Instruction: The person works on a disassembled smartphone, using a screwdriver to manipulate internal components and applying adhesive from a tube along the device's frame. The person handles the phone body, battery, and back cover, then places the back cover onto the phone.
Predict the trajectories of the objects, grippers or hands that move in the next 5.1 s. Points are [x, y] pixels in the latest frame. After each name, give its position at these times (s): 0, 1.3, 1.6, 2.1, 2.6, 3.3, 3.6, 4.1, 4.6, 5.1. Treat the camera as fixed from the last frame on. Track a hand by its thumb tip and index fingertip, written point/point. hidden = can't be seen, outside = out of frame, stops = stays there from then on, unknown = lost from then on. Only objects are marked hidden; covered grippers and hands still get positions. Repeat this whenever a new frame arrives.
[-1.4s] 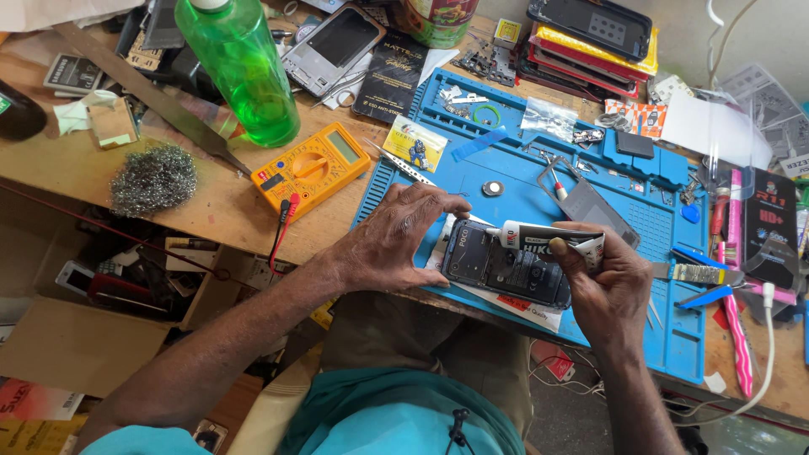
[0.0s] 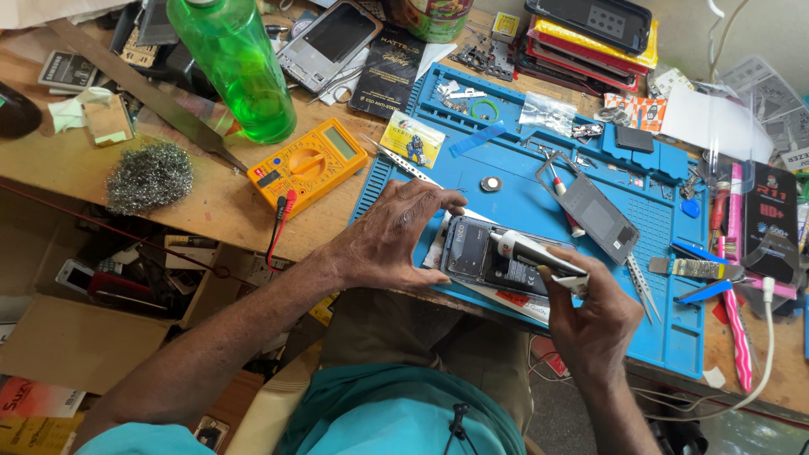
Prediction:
opened smartphone body: [501, 258] [518, 248] [516, 246] [515, 246] [515, 245] [515, 248] [515, 248] [515, 250] [511, 246] [511, 240]
black and white glue tube: [540, 258] [548, 270] [537, 267] [527, 270] [523, 273] [545, 307] [539, 306] [531, 312] [530, 320] [534, 322]
left hand: [440, 283]/[464, 203] [487, 295]/[469, 198] [486, 297]/[466, 198] [483, 296]/[463, 202] [483, 296]/[462, 199] [483, 293]/[463, 201] [481, 293]/[463, 204] [481, 296]/[462, 202] [481, 291]/[460, 196] [480, 286]/[459, 192]
right hand: [544, 271]/[557, 251] [544, 283]/[568, 257] [536, 281]/[557, 257] [526, 282]/[545, 258] [523, 286]/[539, 264] [543, 320]/[570, 296] [537, 319]/[560, 296] [529, 323]/[551, 303] [531, 331]/[544, 310] [540, 333]/[549, 311]

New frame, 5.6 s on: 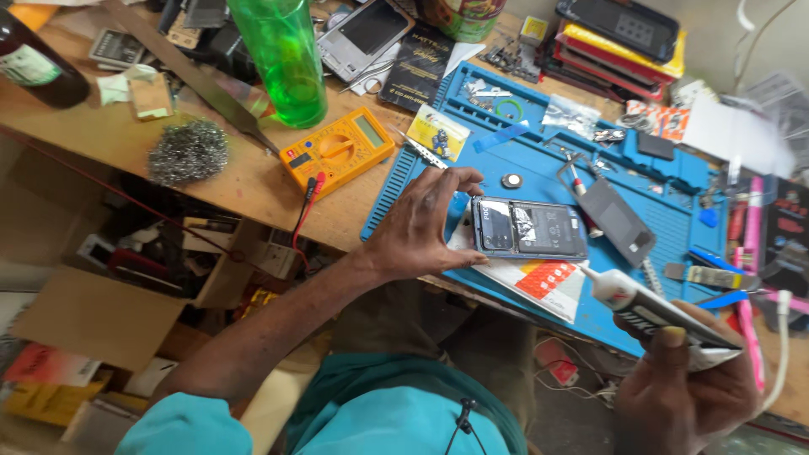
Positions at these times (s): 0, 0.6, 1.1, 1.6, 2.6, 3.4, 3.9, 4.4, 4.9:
black and white glue tube: [657, 317] [628, 324] [603, 305] [557, 279] [547, 276] [549, 277] [544, 301] [548, 285] [542, 285]
small white glue cap: [418, 210] [427, 215] [431, 244] [472, 251] [468, 252] [467, 252] [461, 283] [455, 259] [458, 260]
left hand: [479, 261]/[478, 179] [432, 220]/[433, 206] [430, 250]/[435, 235] [473, 254]/[476, 253] [465, 254]/[472, 253] [465, 254]/[472, 252] [463, 286]/[463, 282] [451, 262]/[454, 258] [453, 262]/[456, 261]
right hand: [668, 330]/[669, 321] [647, 345]/[646, 327] [612, 311]/[606, 301] [571, 283]/[566, 265] [559, 281]/[554, 264] [561, 281]/[556, 265] [544, 311]/[555, 288] [557, 291]/[554, 274] [552, 292]/[549, 275]

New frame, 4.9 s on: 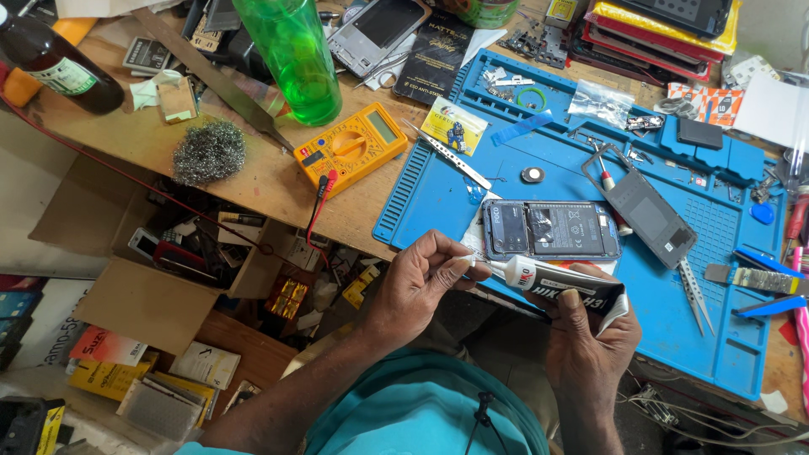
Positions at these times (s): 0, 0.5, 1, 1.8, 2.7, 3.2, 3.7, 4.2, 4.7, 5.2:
black and white glue tube: [564, 286] [564, 286] [565, 289] [578, 283] [508, 282] [565, 171] [578, 139] stops
small white glue cap: [468, 259] [469, 260] [469, 263] [493, 277] [603, 284] [653, 154] [629, 118] [624, 119] stops
left hand: [463, 261]/[468, 260] [463, 261]/[467, 261] [465, 263]/[468, 265] [488, 279]/[493, 275] [505, 300]/[499, 254] [571, 188]/[575, 150] [589, 159]/[582, 134] [588, 160]/[584, 134] [584, 160]/[581, 130] [583, 163]/[584, 127]
right hand: [574, 294]/[571, 275] [574, 293]/[573, 274] [575, 297]/[575, 277] [593, 295]/[588, 264] [603, 290]/[637, 274] [665, 160]/[666, 141] [659, 123]/[649, 106] [652, 124]/[645, 107] stops

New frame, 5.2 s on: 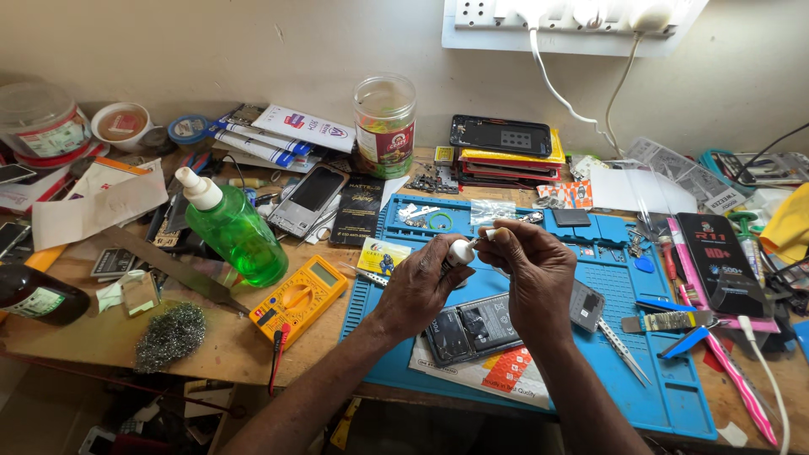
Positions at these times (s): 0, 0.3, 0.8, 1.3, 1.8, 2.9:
black and white glue tube: [453, 258] [453, 260] [463, 265] [456, 290] [365, 214] [321, 242]
small white glue cap: [492, 234] [492, 237] hidden hidden hidden [347, 215]
dark phone back cover: [585, 305] [585, 305] [585, 305] [585, 305] [585, 305] [556, 273]
left hand: [472, 270]/[466, 243] [474, 274]/[465, 244] [480, 278]/[472, 245] [475, 303]/[479, 266] [364, 223]/[361, 207] [407, 354]/[393, 301]
right hand: [503, 237]/[497, 223] [503, 239]/[498, 225] [490, 251]/[507, 260] [499, 295]/[506, 283] [624, 270]/[617, 265] [566, 301]/[565, 280]

